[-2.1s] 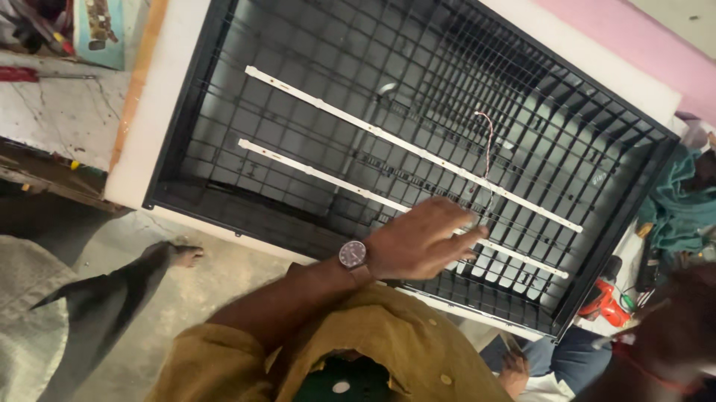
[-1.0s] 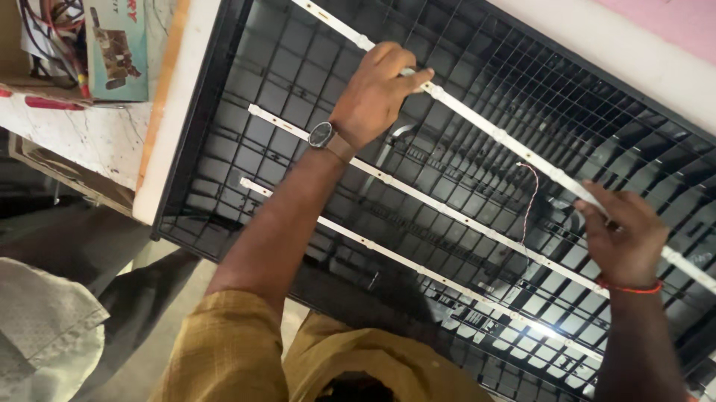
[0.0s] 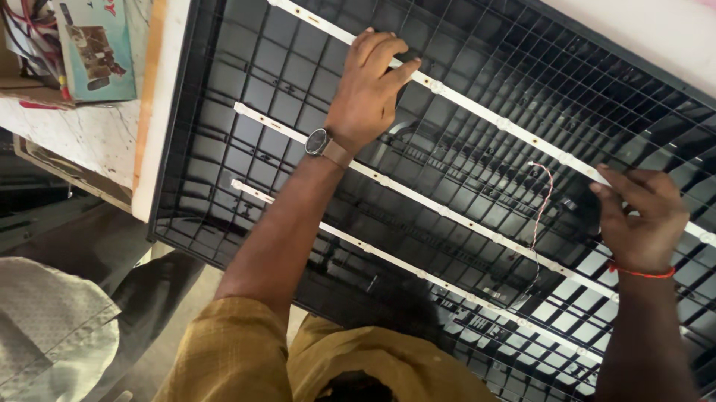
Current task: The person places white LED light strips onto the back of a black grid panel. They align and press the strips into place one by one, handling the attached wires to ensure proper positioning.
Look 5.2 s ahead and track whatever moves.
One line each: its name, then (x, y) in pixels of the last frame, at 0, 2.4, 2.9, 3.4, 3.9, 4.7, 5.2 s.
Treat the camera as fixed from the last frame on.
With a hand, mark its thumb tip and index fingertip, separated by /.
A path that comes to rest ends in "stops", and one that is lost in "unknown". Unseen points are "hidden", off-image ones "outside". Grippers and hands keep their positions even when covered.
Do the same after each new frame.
white LED strip: (506, 125) (537, 141) (568, 149) (578, 153) (559, 143) (541, 139) (530, 135)
right hand: (593, 177)/(600, 162) outside outside outside outside outside (585, 188)/(610, 181)

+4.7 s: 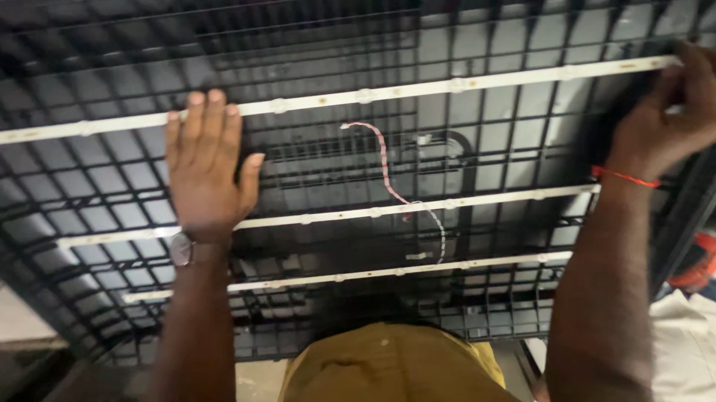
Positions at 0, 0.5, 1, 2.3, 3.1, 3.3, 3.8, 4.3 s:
red and white twisted wire: (386, 179) (386, 179) (356, 124) (406, 171) stops
left hand: (257, 153)/(232, 109) (260, 151)/(228, 104) (260, 151)/(224, 103) (383, 137)/(379, 81) (387, 135)/(384, 79) stops
right hand: (684, 39)/(693, 11) (386, 131)/(401, 109) (352, 128)/(349, 113) (405, 96)/(403, 85) (412, 93)/(410, 84) (414, 92)/(413, 87) (417, 95)/(412, 87) (410, 98)/(407, 95)

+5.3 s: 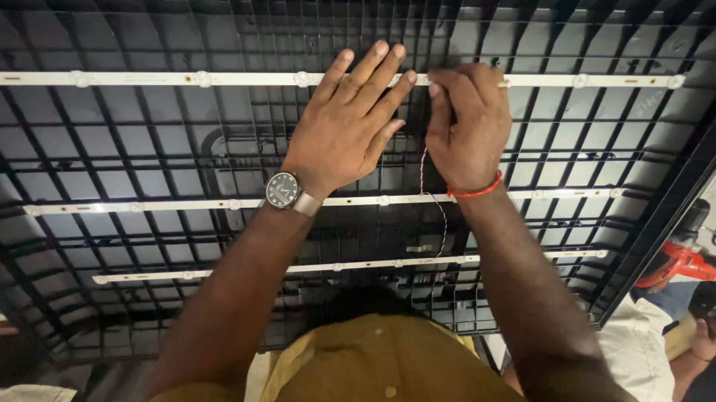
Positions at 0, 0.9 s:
white LED strip: (340, 79) (310, 127)
red and white twisted wire: (423, 165) (409, 207)
left hand: (414, 116)/(424, 59) (412, 145)/(426, 83)
right hand: (433, 70)/(429, 54) (379, 138)/(354, 68)

